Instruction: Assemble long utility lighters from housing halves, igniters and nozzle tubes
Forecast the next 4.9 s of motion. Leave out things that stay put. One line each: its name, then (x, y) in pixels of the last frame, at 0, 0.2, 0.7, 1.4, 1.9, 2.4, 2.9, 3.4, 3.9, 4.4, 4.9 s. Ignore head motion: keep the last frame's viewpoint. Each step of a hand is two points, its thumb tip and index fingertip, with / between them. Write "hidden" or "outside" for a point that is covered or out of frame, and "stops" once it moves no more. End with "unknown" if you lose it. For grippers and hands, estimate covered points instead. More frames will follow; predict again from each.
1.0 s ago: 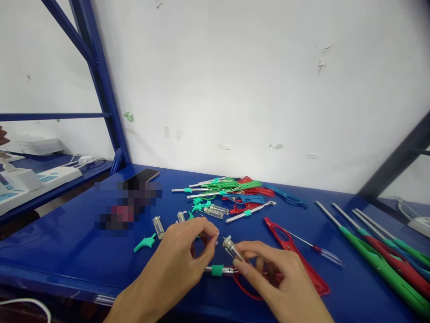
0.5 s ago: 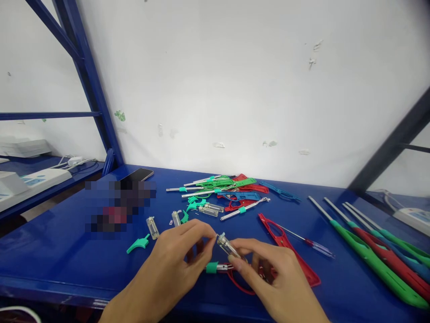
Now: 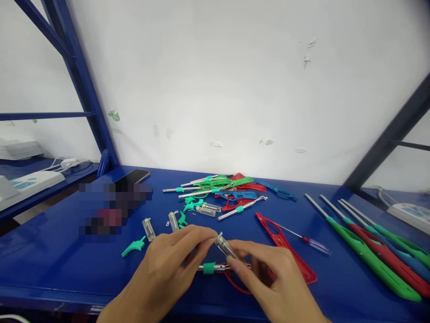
clear lighter fuel tank: (225, 248) (226, 247) (223, 252) (224, 260) (233, 247) (237, 250) (239, 250) (312, 248) (281, 266) (279, 272) (280, 270)
red housing half with wiring: (239, 281) (239, 281) (239, 281) (239, 281) (239, 281) (239, 281) (239, 281) (239, 281) (270, 272) (267, 278) (269, 280)
empty red housing half: (286, 246) (286, 246) (286, 246) (286, 246) (286, 246) (286, 246) (286, 246) (286, 246) (286, 246) (286, 246) (275, 245)
metal nozzle tube with green collar: (206, 268) (206, 268) (206, 268) (206, 268) (206, 268) (206, 268) (206, 268) (206, 268) (167, 265) (169, 265) (156, 270)
left hand: (210, 237)/(218, 241) (206, 240)/(212, 247) (192, 247)/(201, 274) (195, 251)/(209, 286) (217, 242)/(221, 233) (221, 242)/(230, 250) (225, 240)/(228, 250) (232, 251)/(242, 249) (236, 255)/(245, 263) (247, 253)/(252, 272) (241, 248)/(244, 263)
right hand: (228, 256)/(219, 249) (229, 260)/(219, 245) (240, 272)/(219, 247) (246, 282)/(221, 254) (245, 262)/(226, 245) (250, 262)/(228, 244) (246, 263)/(231, 242) (319, 256)/(304, 243) (291, 273)/(273, 258) (290, 282)/(273, 268) (288, 281)/(274, 268)

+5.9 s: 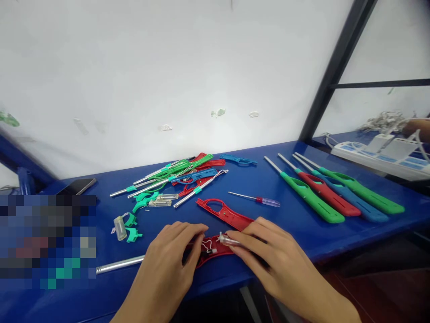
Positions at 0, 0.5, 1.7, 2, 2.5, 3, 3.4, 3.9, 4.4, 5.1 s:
clear lighter fuel tank: (229, 240) (218, 234) (219, 236) (219, 237) (219, 236) (220, 236) (221, 235) (226, 233) (227, 238) (227, 241)
metal nozzle tube with green collar: (131, 262) (132, 263) (134, 265) (134, 265) (134, 267) (136, 267) (137, 267) (143, 261) stops
left hand: (195, 232)/(208, 229) (198, 236)/(210, 237) (200, 236)/(208, 241) (200, 236)/(209, 244) (202, 238)/(210, 240) (200, 241)/(208, 243) (202, 243)/(211, 239) (211, 255)/(215, 234) (212, 255)/(217, 239) (212, 255)/(217, 241)
right hand: (237, 247)/(224, 237) (230, 236)/(216, 231) (236, 236)/(220, 229) (238, 236)/(218, 229) (238, 236)/(217, 230) (240, 235)/(217, 230) (238, 233)/(219, 229) (238, 231)/(224, 229) (242, 236)/(224, 234) (236, 239)/(219, 235)

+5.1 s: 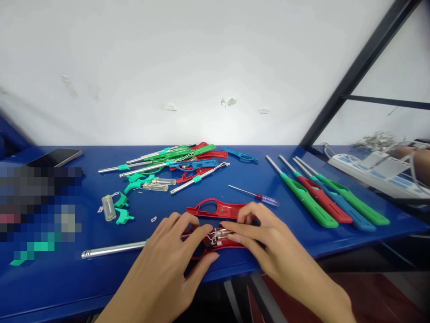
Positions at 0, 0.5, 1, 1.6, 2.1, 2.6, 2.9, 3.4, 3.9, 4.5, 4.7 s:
clear lighter fuel tank: (224, 233) (224, 233) (225, 232) (217, 220) (216, 215) stops
red housing half with wiring: (222, 241) (221, 242) (223, 242) (214, 240) (205, 239) (205, 238) (203, 241) stops
metal nozzle tube with green collar: (133, 246) (133, 245) (134, 247) (92, 253) stops
green plastic trigger: (124, 217) (124, 217) (124, 217) (124, 217) (124, 219) (141, 212) (184, 228) (191, 234) (189, 237) stops
left hand: (207, 246)/(214, 233) (208, 246)/(215, 233) (208, 246)/(213, 235) (214, 250)/(211, 220) (124, 217)/(128, 212) (153, 220)/(154, 209) (181, 227)/(194, 222) (186, 237)/(196, 229) (185, 236)/(195, 233) (185, 239)/(196, 232) (185, 241)/(196, 231)
right hand: (233, 232)/(217, 226) (236, 231)/(224, 231) (237, 230)/(224, 230) (234, 218)/(221, 218) (216, 240)/(215, 241) (215, 239)/(215, 239) (215, 241)/(200, 238) (211, 248)/(200, 245) (220, 245)/(207, 245) (208, 237)/(205, 243) (208, 236)/(207, 243)

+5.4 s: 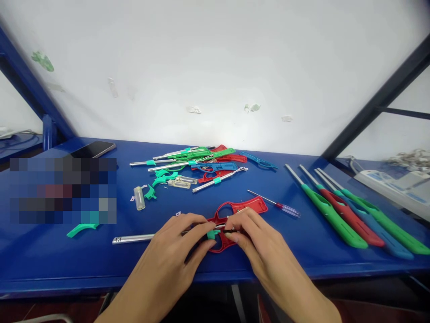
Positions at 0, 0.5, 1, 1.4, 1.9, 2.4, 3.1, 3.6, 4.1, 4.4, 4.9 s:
metal nozzle tube with green collar: (144, 238) (144, 238) (144, 238) (144, 238) (144, 238) (144, 238) (144, 238) (144, 238) (144, 238) (144, 238) (155, 229)
green plastic trigger: (213, 234) (216, 234) (216, 239) (215, 239) (218, 241) (219, 242) (220, 243) (216, 236) (216, 232) stops
left hand: (211, 236)/(219, 228) (210, 236)/(220, 227) (212, 243)/(221, 231) (214, 243)/(221, 228) (215, 248)/(224, 234) (213, 249)/(219, 246) (205, 242)/(220, 244) (205, 231)/(217, 225) (208, 228)/(211, 207) (208, 228)/(210, 217) (210, 234)/(212, 221)
right hand: (233, 230)/(224, 235) (235, 232)/(228, 239) (235, 229)/(231, 237) (235, 230)/(233, 237) (232, 234)/(232, 240) (228, 238)/(231, 244) (226, 238)/(229, 241) (227, 236)/(226, 241) (227, 235)/(225, 239) (221, 241)/(218, 233) (222, 237)/(216, 229)

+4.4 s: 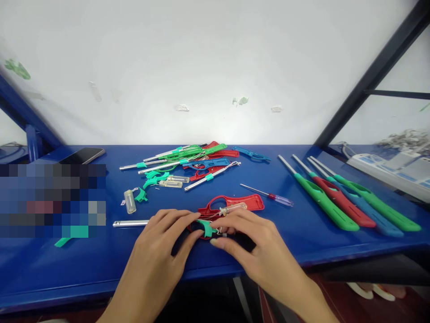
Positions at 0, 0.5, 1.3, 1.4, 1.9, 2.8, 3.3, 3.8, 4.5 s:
red housing half with wiring: (225, 231) (220, 234) (217, 236) (217, 236) (216, 236) (216, 235) (220, 234) stops
metal nozzle tube with green collar: (141, 223) (139, 232) stops
left hand: (199, 226)/(201, 215) (201, 232)/(203, 219) (200, 231)/(204, 219) (200, 231)/(204, 220) (200, 231)/(204, 218) (200, 231)/(207, 223) stops
right hand: (213, 238)/(208, 230) (214, 233)/(208, 226) (216, 232)/(206, 223) (216, 232)/(206, 224) (217, 231)/(208, 224) (218, 231)/(202, 222) (227, 226)/(218, 226) (227, 224)/(220, 225) (227, 222)/(220, 224)

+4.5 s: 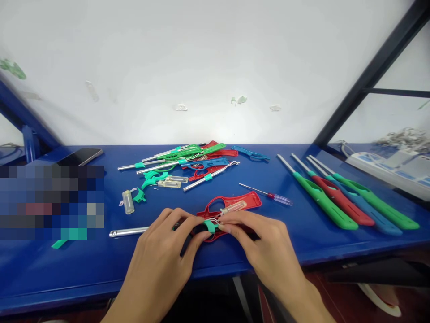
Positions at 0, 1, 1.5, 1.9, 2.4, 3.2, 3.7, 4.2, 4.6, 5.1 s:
clear lighter fuel tank: (234, 208) (234, 208) (234, 208) (234, 208) (228, 215) (231, 216) stops
metal nozzle tube with green collar: (138, 231) (134, 236) (159, 235) (146, 238) (144, 238) (144, 236) stops
left hand: (202, 226)/(204, 226) (196, 236)/(206, 239) (175, 236)/(180, 226) (178, 231)/(185, 233) (179, 235)/(184, 230) (178, 235)/(182, 228) (176, 238)/(178, 231) stops
right hand: (226, 222)/(219, 224) (228, 236)/(218, 234) (219, 241)/(214, 230) (222, 237)/(217, 229) (244, 217)/(230, 209) (233, 219)/(226, 213) (235, 218)/(227, 220) (237, 217)/(226, 220) (236, 219)/(228, 216) (238, 220)/(228, 221)

